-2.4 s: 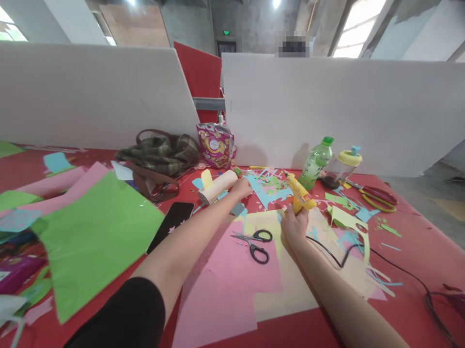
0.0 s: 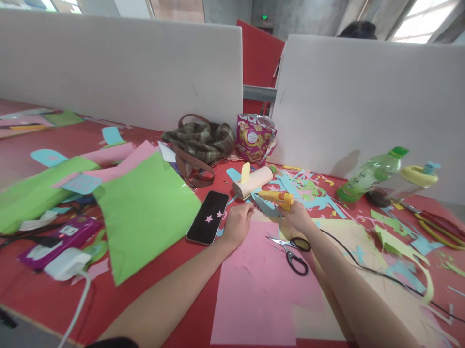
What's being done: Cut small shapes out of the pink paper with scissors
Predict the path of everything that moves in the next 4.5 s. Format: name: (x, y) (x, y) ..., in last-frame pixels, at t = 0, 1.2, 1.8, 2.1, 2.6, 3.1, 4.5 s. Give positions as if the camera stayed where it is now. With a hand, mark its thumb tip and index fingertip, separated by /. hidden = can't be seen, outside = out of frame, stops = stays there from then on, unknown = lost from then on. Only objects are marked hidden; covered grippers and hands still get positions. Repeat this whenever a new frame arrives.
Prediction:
yellow hot glue gun: (281, 199) (280, 200) (296, 193) (298, 199) stops
right hand: (279, 207)/(278, 209) (285, 205)/(282, 202) (295, 205)/(297, 202) (297, 210)/(299, 208) (297, 216)/(300, 218) (264, 209)/(262, 211) (259, 195)/(258, 194)

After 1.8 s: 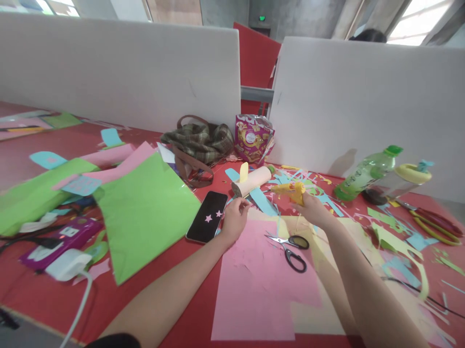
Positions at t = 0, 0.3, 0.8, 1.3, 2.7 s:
small pink paper star: (247, 203) (248, 203) (253, 207) (258, 207) hidden
right hand: (293, 203)/(295, 200) (295, 208)/(297, 207) (295, 215)/(298, 216) (263, 208)/(260, 210) (258, 194)/(257, 194)

